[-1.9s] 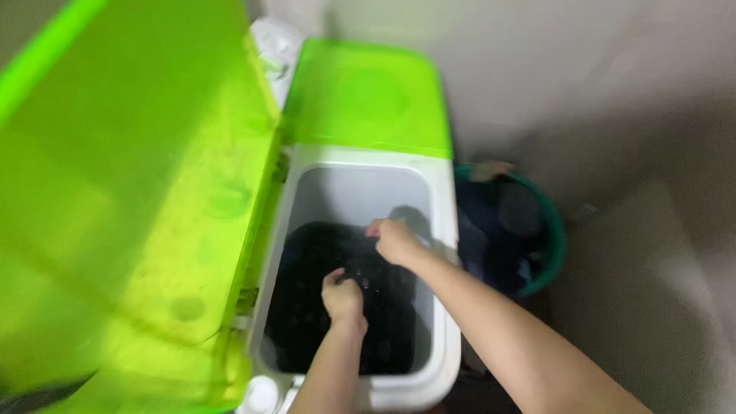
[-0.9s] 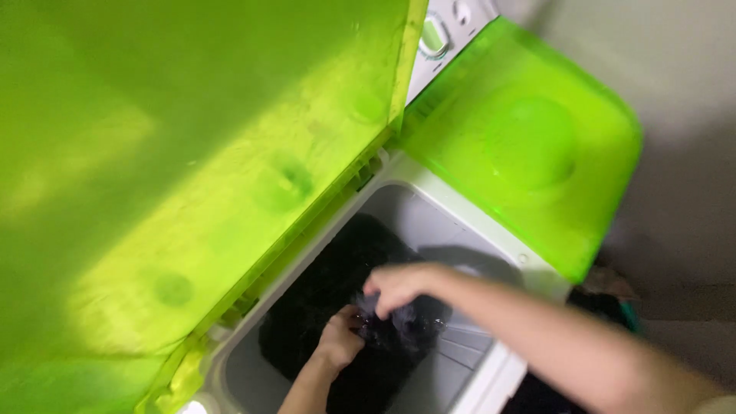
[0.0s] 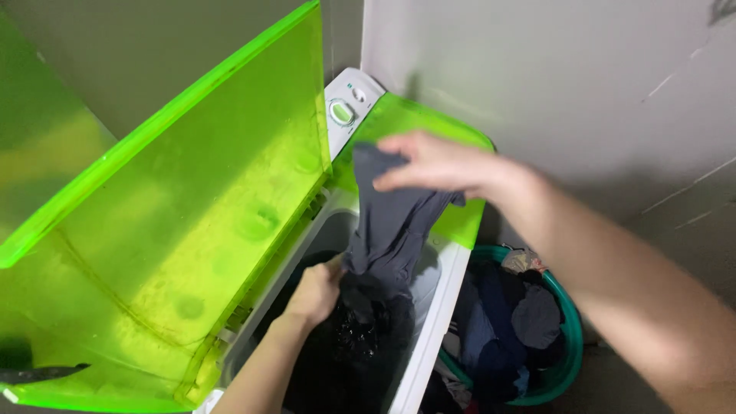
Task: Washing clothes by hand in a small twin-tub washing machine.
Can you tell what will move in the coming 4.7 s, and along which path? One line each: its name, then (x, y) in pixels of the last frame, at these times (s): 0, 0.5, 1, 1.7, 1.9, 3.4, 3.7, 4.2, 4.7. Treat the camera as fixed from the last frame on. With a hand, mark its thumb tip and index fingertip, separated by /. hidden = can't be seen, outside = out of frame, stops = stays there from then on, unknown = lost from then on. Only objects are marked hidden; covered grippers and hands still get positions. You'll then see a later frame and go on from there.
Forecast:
gray underwear: (391, 230) (362, 241) (350, 239) (377, 271) (384, 239) (338, 272) (322, 246) (355, 303) (340, 327)
left hand: (341, 273)/(348, 265) (380, 244)/(361, 220) (369, 161)/(377, 170) (333, 252)/(318, 244) (317, 206)/(321, 213) (331, 206)/(333, 205) (289, 143)/(298, 141) (275, 288)/(276, 287) (316, 327)/(304, 321)
right hand: (378, 187)/(366, 171) (366, 198)/(356, 186) (353, 301)/(349, 273) (393, 207)/(392, 207) (391, 237)/(388, 212) (349, 250)/(343, 244) (354, 281)/(345, 257) (402, 261)/(389, 259) (360, 334)/(353, 320)

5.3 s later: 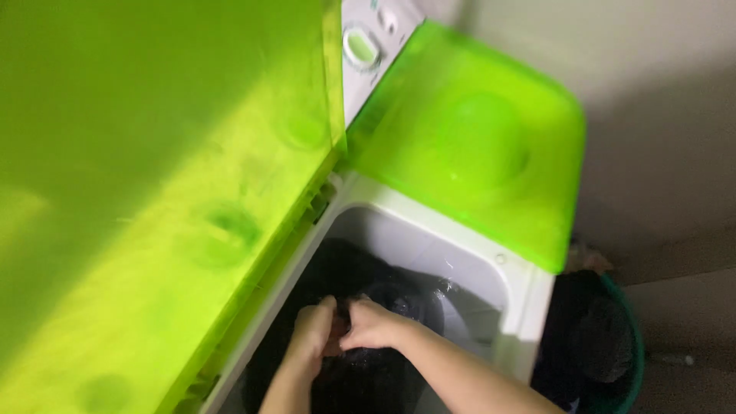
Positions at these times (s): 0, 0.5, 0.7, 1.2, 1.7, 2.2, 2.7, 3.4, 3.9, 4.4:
gray underwear: (342, 328) (357, 302) (403, 251) (380, 337) (348, 292) (476, 293) (723, 356) (653, 349) hidden hidden
left hand: (329, 307)/(337, 314) (383, 341)/(354, 289) (365, 316)/(351, 273) outside/(472, 397) (297, 294)/(329, 287) (447, 254)/(461, 282) (722, 316)/(712, 317) (664, 270)/(670, 272) (314, 333)/(318, 322) (309, 396)/(302, 372)
right hand: (341, 342)/(341, 322) (355, 300)/(372, 293) (456, 207)/(481, 188) (400, 269)/(352, 297) (365, 231)/(367, 232) (531, 236)/(519, 238) outside (646, 347)/(656, 345) (373, 287)/(369, 287) (321, 316)/(318, 295)

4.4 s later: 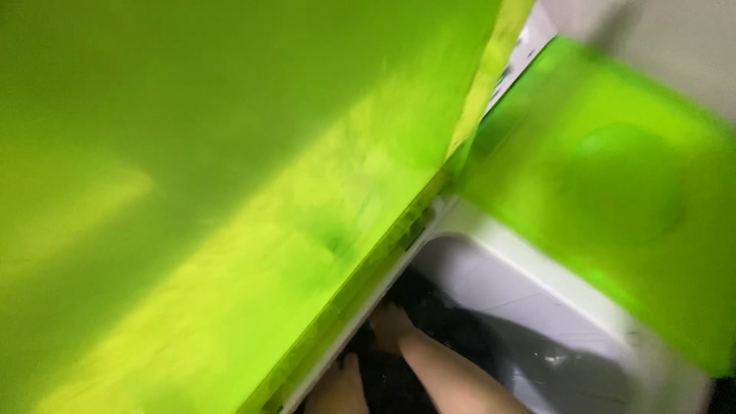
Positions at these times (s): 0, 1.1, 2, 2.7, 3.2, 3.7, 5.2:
blue underwear with black waistband: hidden (551, 364) (402, 345) (396, 366) (389, 373) (489, 370) outside
left hand: outside/(340, 396) (465, 370)/(463, 357) (377, 344)/(358, 345) (386, 344)/(397, 346) (414, 373)/(393, 329) outside/(501, 327) outside
right hand: (368, 341)/(369, 317) outside/(585, 283) (427, 368)/(416, 331) (396, 368)/(401, 315) (394, 374)/(396, 361) (482, 323)/(460, 330) outside

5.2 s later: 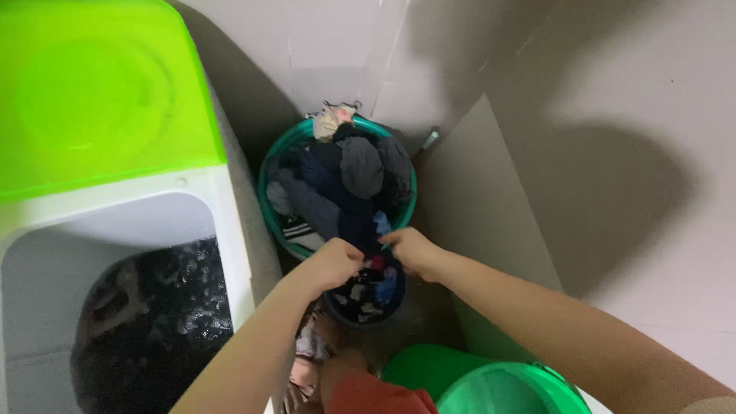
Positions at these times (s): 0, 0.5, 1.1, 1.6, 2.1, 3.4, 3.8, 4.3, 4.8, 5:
pale pink underwear with black waistband: (113, 301) (113, 306) (113, 312) (84, 310) (50, 290) (168, 319) (133, 326) outside outside outside
left hand: (362, 267)/(363, 261) (97, 297)/(101, 282) (84, 354)/(78, 350) (41, 315)/(29, 310) outside (148, 336)/(122, 344) (123, 333)/(113, 326) (75, 349)/(43, 323) outside outside
right hand: (403, 261)/(384, 245) (102, 282)/(90, 289) (148, 337)/(151, 328) (38, 304)/(37, 310) (121, 307)/(127, 308) (190, 310)/(175, 293) (143, 331)/(119, 305) outside outside outside

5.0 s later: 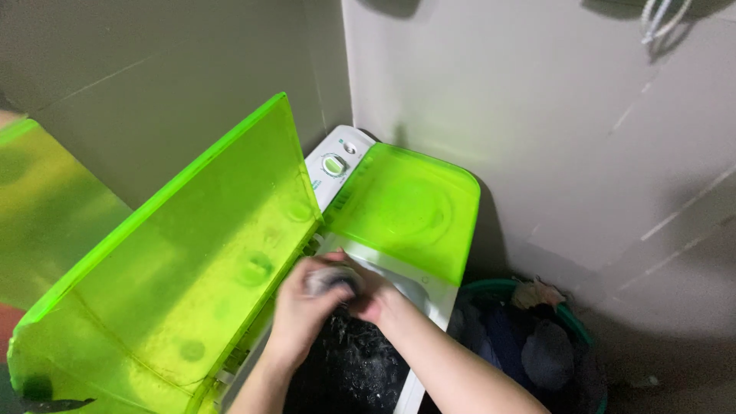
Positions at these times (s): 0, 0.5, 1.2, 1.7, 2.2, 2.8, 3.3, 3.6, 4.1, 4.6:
pale pink underwear with black waistband: (333, 282) (294, 329) outside outside hidden hidden hidden hidden hidden hidden
black underwear: hidden hidden hidden hidden hidden hidden (335, 284) (332, 259) (332, 300) (344, 308)
left hand: (347, 289)/(337, 273) (296, 295)/(300, 301) (461, 371)/(474, 367) (404, 337)/(414, 333) (279, 387)/(287, 375) (275, 388)/(286, 366) (349, 367)/(330, 321) (323, 294)/(283, 258) (307, 275)/(323, 270) (309, 269)/(316, 270)
right hand: (342, 249)/(326, 261) (278, 320)/(298, 324) outside (490, 398)/(483, 385) (334, 389)/(331, 389) (330, 366)/(326, 367) (311, 233)/(316, 223) (328, 212)/(336, 199) (364, 278)/(361, 282) (391, 284)/(381, 271)

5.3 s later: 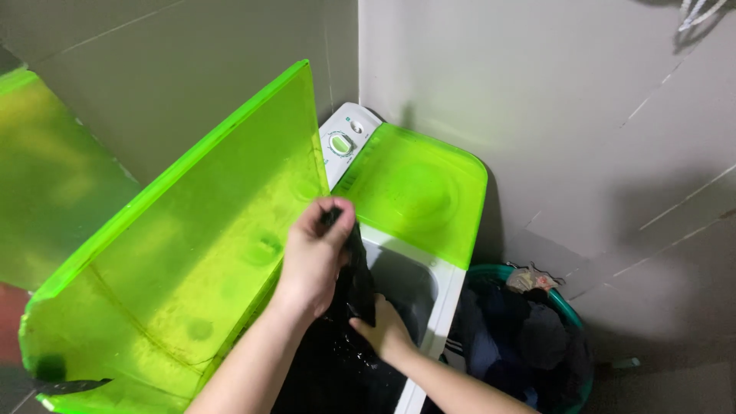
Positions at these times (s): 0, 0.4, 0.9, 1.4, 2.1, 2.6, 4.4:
black underwear: (351, 274) (331, 285) (354, 250) (345, 311) (361, 315) (350, 283) (343, 308)
left hand: (352, 215)/(351, 209) (304, 253)/(305, 230) (325, 312)/(333, 297) (330, 295)/(326, 306) (349, 315)/(340, 312) (321, 320)/(319, 297) unknown
right hand: (353, 321)/(369, 301) (364, 272)/(354, 264) (379, 170)/(340, 168) (362, 315)/(353, 273) (358, 288)/(356, 279) (387, 247)/(380, 239) (388, 315)/(368, 285)

